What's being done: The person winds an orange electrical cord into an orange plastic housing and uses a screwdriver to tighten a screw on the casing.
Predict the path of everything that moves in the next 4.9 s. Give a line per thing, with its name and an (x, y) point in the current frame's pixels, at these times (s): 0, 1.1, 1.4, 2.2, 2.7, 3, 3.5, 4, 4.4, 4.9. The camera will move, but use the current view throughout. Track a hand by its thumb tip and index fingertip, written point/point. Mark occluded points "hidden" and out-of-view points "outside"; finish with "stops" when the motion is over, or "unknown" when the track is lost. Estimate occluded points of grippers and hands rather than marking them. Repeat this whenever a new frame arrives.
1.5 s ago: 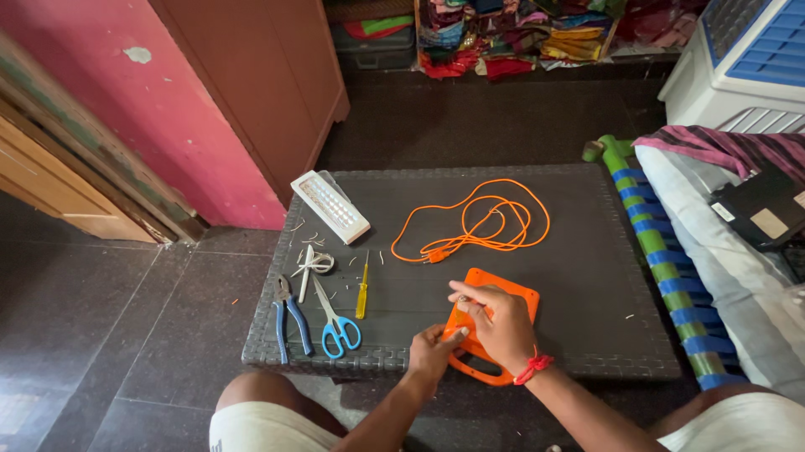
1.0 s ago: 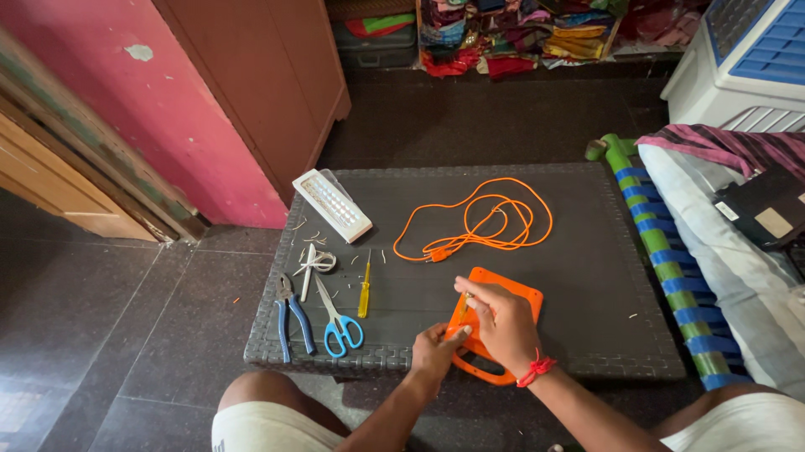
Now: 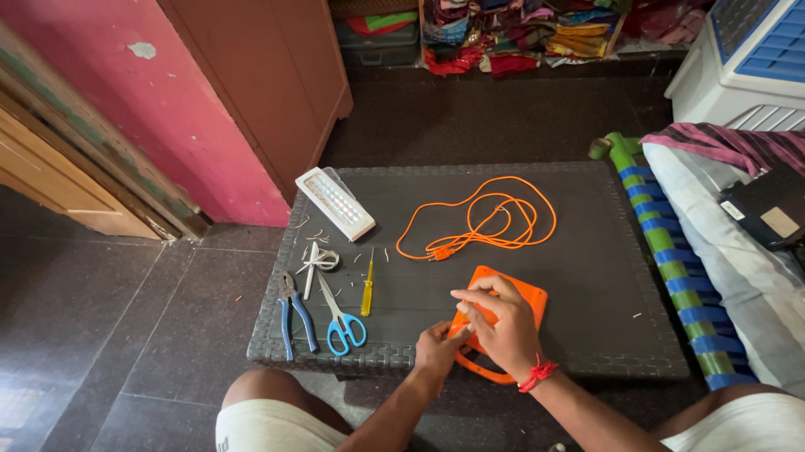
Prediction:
orange plastic housing with handle: (499, 323) (498, 321) (497, 321) (497, 323) (479, 307) (475, 306) (479, 313) (470, 296) stops
translucent yellow tester screwdriver with metal cap: (470, 310) (469, 302) (464, 306) (463, 309) (506, 300) (522, 306) (500, 298) (489, 307) (491, 318) (484, 318)
left hand: (471, 327)/(470, 329) (473, 330)/(467, 329) (472, 330)/(466, 329) (470, 333)/(467, 332) (441, 312)/(417, 294) (433, 328)/(419, 333) (462, 352)/(456, 369) (452, 334)/(436, 323) (451, 335)/(437, 314) (450, 335)/(438, 316)
right hand: (463, 306)/(457, 292) (470, 300)/(461, 284) (474, 297)/(460, 281) (465, 312)/(460, 284) (513, 282)/(518, 267) (530, 284)/(538, 272) (527, 277)/(526, 276) (507, 285)/(512, 285) (502, 306)/(514, 302) (489, 312)/(504, 305)

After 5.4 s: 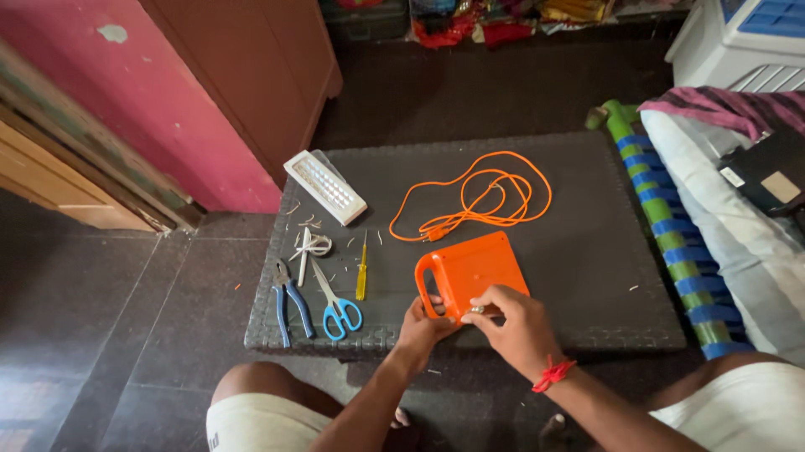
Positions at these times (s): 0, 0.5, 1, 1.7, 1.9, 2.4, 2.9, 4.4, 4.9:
orange plastic housing with handle: (474, 277) (464, 266) stops
translucent yellow tester screwdriver with metal cap: (470, 313) (471, 304) (471, 295) (470, 294) (467, 292) (466, 293) (463, 301) (465, 292) (466, 291)
right hand: (465, 314)/(482, 305) (470, 306)/(477, 297) (463, 298)/(460, 277) (467, 298)/(459, 279) (464, 286)/(461, 270) (469, 291)/(458, 274) (467, 301)/(454, 291) (457, 290)/(467, 277) (465, 290)/(455, 273)

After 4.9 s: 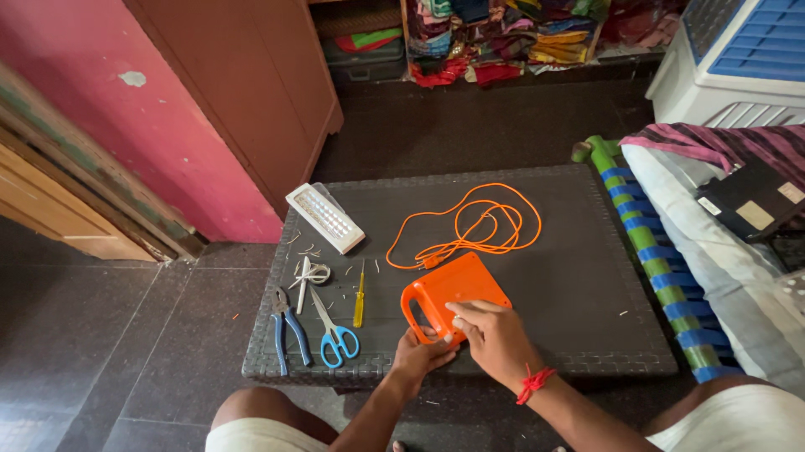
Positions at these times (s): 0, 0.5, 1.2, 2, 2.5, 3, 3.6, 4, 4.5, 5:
right hand: (460, 320)/(449, 303) (465, 312)/(467, 301) (487, 326)/(463, 317) (470, 336)/(455, 328) (467, 314)/(466, 297) (472, 315)/(458, 302) (474, 325)/(460, 312) (462, 309)/(464, 288) (463, 319)/(450, 307) (462, 318)/(463, 303)

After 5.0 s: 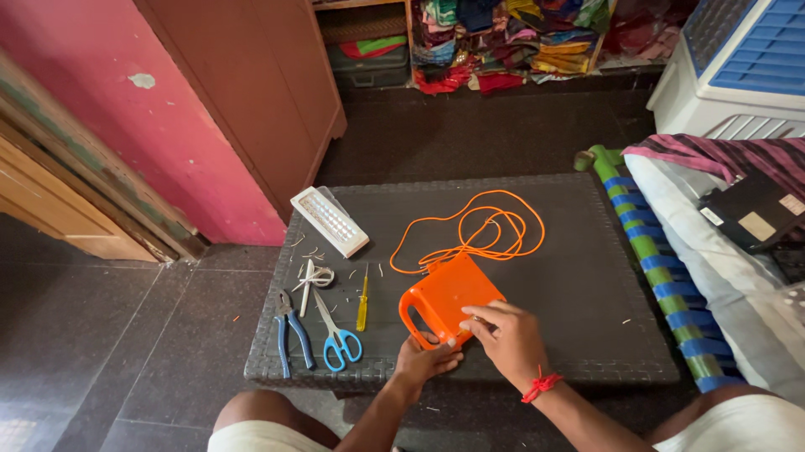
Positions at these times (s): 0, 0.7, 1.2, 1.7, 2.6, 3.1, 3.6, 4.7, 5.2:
right hand: (466, 323)/(467, 308) (466, 314)/(465, 298) (468, 322)/(457, 310) (461, 330)/(469, 320) (484, 329)/(464, 317) (470, 329)/(456, 320) (472, 319)/(469, 300) (491, 330)/(462, 317) (469, 321)/(465, 301)

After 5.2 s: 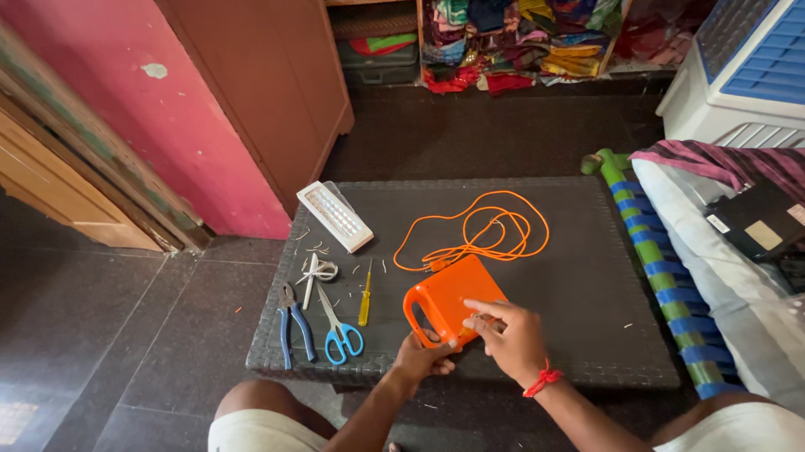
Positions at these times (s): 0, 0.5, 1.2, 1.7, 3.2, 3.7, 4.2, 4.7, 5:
left hand: (450, 341)/(435, 338) (455, 341)/(443, 340) (456, 340)/(453, 343) (454, 342)/(450, 346) (455, 341)/(450, 344) (454, 340)/(447, 343) (453, 339)/(436, 337) (452, 341)/(436, 337) (453, 342)/(445, 342)
right hand: (472, 321)/(469, 302) (472, 324)/(477, 311) (487, 324)/(465, 318) (473, 316)/(466, 302) (479, 316)/(468, 304) (465, 322)/(453, 306) (474, 317)/(454, 311) (473, 326)/(459, 317) (466, 323)/(451, 307)

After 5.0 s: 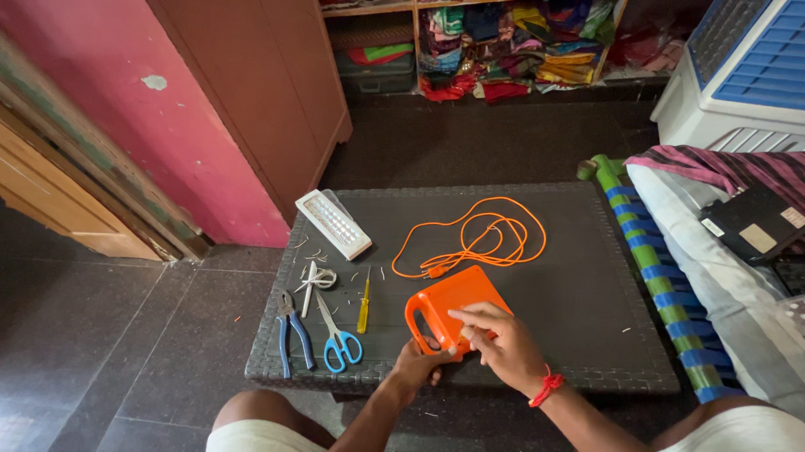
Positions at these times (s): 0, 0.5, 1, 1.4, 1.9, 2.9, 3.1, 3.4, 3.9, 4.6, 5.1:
translucent yellow tester screwdriver with metal cap: (465, 336) (467, 337) (466, 335) (466, 337) (469, 333) (468, 335) (467, 339) (467, 335) (461, 342) (571, 349) (558, 360)
left hand: (454, 349)/(445, 349) (455, 352)/(451, 354) (455, 351)/(448, 351) (456, 354)/(453, 355) (456, 352)/(448, 350) (456, 352)/(455, 354) (455, 351)/(454, 352) (455, 351)/(452, 354) (455, 355)/(446, 352) (422, 309)/(430, 316) (416, 308)/(417, 318)
right hand: (466, 330)/(451, 314) (464, 330)/(455, 313) (463, 326)/(450, 308) (474, 325)/(458, 307) (463, 327)/(470, 315) (468, 333)/(468, 324) (482, 337)/(464, 327) (467, 332)/(463, 299) (473, 336)/(453, 334) (558, 287)/(542, 285) (511, 306)/(509, 322)

